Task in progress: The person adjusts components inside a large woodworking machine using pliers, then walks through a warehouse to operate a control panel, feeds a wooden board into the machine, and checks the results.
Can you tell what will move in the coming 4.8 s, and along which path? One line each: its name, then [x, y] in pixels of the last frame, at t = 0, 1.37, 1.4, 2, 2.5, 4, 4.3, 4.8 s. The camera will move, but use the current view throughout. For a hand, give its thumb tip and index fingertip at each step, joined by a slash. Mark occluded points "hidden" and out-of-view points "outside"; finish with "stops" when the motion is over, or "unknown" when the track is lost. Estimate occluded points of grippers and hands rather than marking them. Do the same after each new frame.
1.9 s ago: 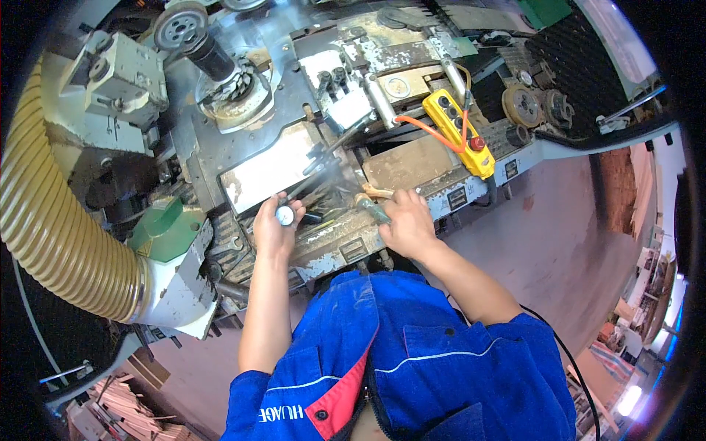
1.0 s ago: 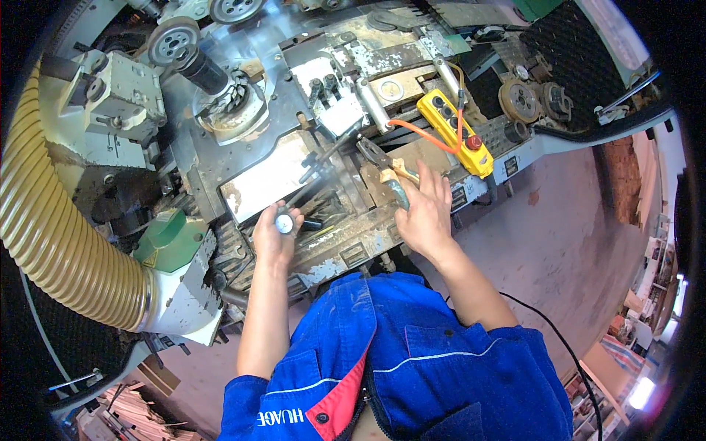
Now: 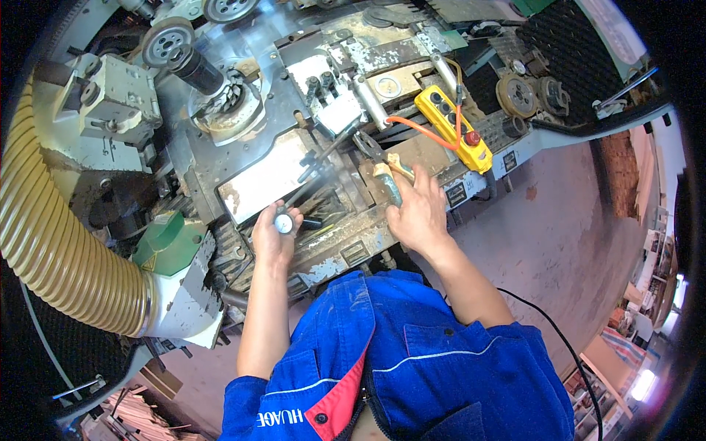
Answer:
pliers with green and yellow handles: [388, 168] [398, 201] [398, 201] [397, 203] [398, 205] [391, 166] stops
left hand: [270, 204]/[280, 203] [279, 216]/[290, 209] [279, 214]/[291, 207] [283, 202]/[293, 198] [277, 211]/[288, 206] [290, 239]/[298, 237] [291, 241]/[300, 239] [279, 228]/[295, 221]
right hand: [398, 208]/[398, 173] [412, 234]/[400, 203] [412, 235]/[401, 203] [411, 238]/[400, 206] [411, 238]/[400, 208] [407, 203]/[396, 172] [406, 203]/[396, 175] [408, 202]/[392, 181]

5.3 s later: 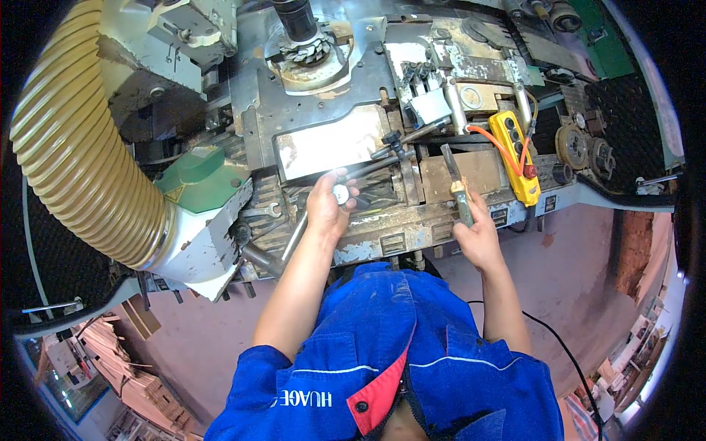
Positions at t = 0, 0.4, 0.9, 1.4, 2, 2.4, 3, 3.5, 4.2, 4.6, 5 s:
pliers with green and yellow handles: [459, 186] [449, 200] [436, 211] [429, 198] [422, 193] stops
left hand: [334, 174]/[343, 172] [335, 172]/[343, 171] [335, 170]/[342, 169] [336, 209]/[343, 209] [345, 207]/[351, 209] [346, 209]/[351, 209] [300, 251]/[287, 238] [334, 223]/[327, 212] [356, 179]/[349, 173] [404, 127]/[386, 137] [406, 130]/[388, 135]
right hand: [459, 225]/[456, 194] [451, 237]/[447, 207] [437, 247]/[434, 217] [432, 228]/[434, 200] [421, 220]/[427, 193] [420, 219]/[427, 191] [422, 227]/[435, 201] [421, 219]/[433, 196] [443, 182]/[447, 172] [403, 155]/[395, 163] [406, 149]/[393, 160]

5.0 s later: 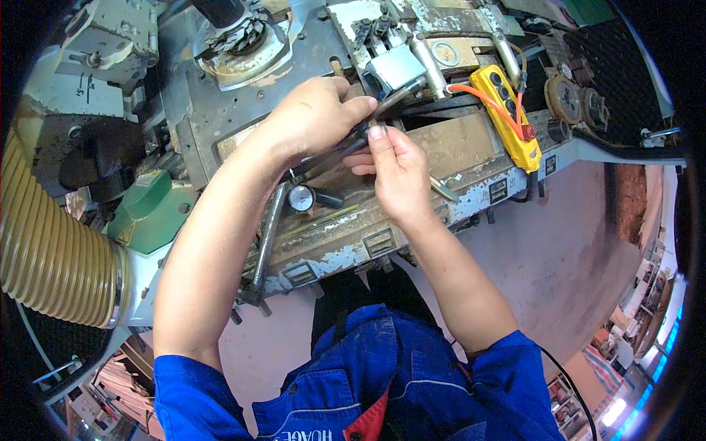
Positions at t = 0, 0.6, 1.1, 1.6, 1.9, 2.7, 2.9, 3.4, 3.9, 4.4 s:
steel socket crank with black grip: [269, 233] [269, 233] [269, 233] [269, 233] [269, 233] [269, 233] [267, 234] [270, 243] [246, 287] [389, 341]
left hand: [369, 103]/[349, 114] [370, 108]/[357, 114] [290, 228]/[285, 220] [312, 257]/[306, 246] [306, 260]/[300, 248] [281, 257]/[268, 245] [274, 258]/[259, 247] [279, 270]/[264, 270] [254, 314]/[245, 314] [359, 336]/[358, 325]
right hand: [374, 127]/[359, 144] [376, 125]/[358, 137] [340, 216]/[340, 209] [315, 213]/[315, 217] [315, 213]/[315, 219] [313, 213]/[315, 220] [313, 214]/[314, 219] [341, 242]/[341, 238] [357, 264]/[356, 255] [420, 335]/[409, 320]

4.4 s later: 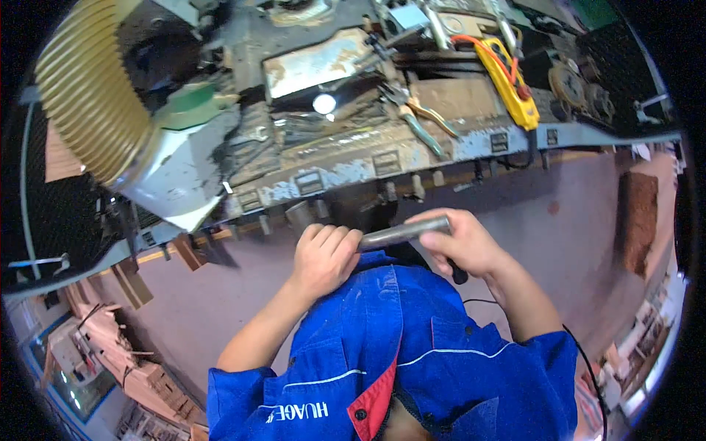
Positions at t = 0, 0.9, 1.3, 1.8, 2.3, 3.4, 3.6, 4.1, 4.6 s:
steel socket crank with black grip: [388, 236] [443, 272] [442, 266] [445, 243] [447, 228] [444, 224] stops
left hand: [358, 253]/[359, 233] [401, 213]/[397, 174] [396, 234]/[386, 214] [401, 204]/[400, 204] [407, 200]/[401, 198] [410, 203]/[405, 208] [410, 204]/[405, 208] [410, 205]/[402, 205] [333, 125]/[340, 130]
right hand: [420, 239]/[410, 229] [447, 300]/[455, 280] [449, 296]/[455, 274] [477, 252]/[476, 240] [487, 217]/[485, 225] [482, 209]/[479, 217] [482, 208]/[480, 217] [482, 206]/[479, 217] [503, 137]/[518, 143]

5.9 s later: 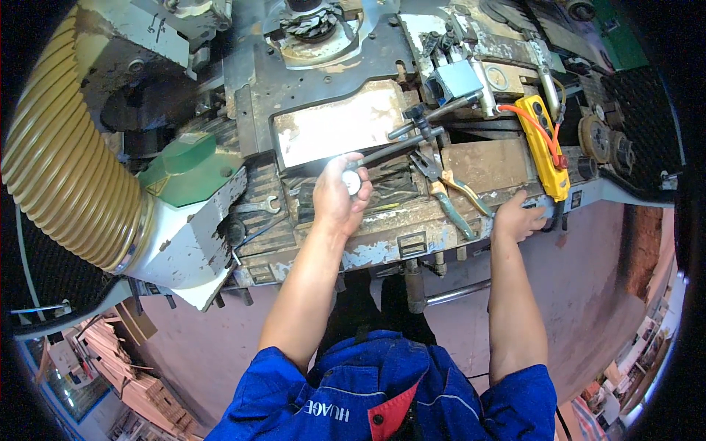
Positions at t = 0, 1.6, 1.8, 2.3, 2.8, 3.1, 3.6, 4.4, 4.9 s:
steel socket crank with black grip: [458, 292] [458, 292] [457, 295] [457, 287] [458, 287] [458, 284] [456, 278] [455, 288] [455, 288]
left hand: [343, 158]/[358, 157] [366, 235]/[356, 212] [366, 235]/[355, 214] [363, 233]/[355, 209] [365, 234]/[356, 212] [365, 233]/[356, 212] [364, 234]/[356, 212] [362, 236]/[354, 212] [366, 239]/[359, 215]
right hand: [524, 190]/[545, 209] [519, 228]/[528, 224] [499, 268]/[493, 271] [495, 257]/[490, 270] [497, 260]/[493, 272] [496, 259]/[492, 270] [488, 254]/[482, 262] [479, 218]/[485, 211] [500, 171]/[501, 176]

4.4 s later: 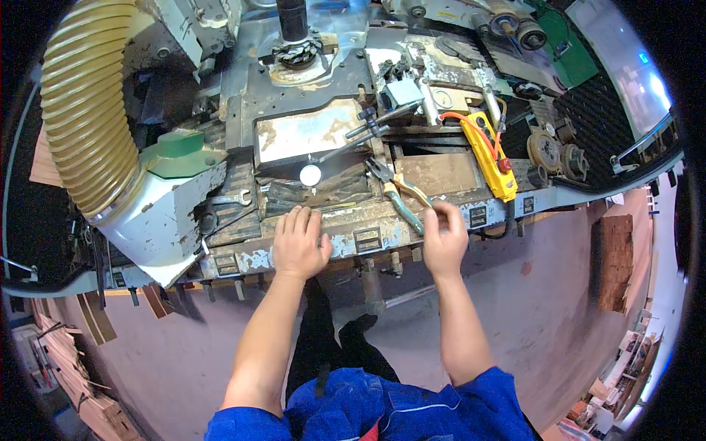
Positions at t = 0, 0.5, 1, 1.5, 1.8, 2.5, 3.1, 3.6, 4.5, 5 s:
left hand: [323, 236]/[317, 211] [327, 237]/[321, 213] [291, 158]/[288, 154] [313, 202]/[318, 206] [314, 202]/[321, 205] [298, 171]/[312, 174] [304, 167]/[316, 168] [306, 165]/[317, 167] [303, 168]/[317, 170] [319, 199]/[326, 205]
right hand: [430, 212]/[435, 207] [451, 182]/[453, 188] stops

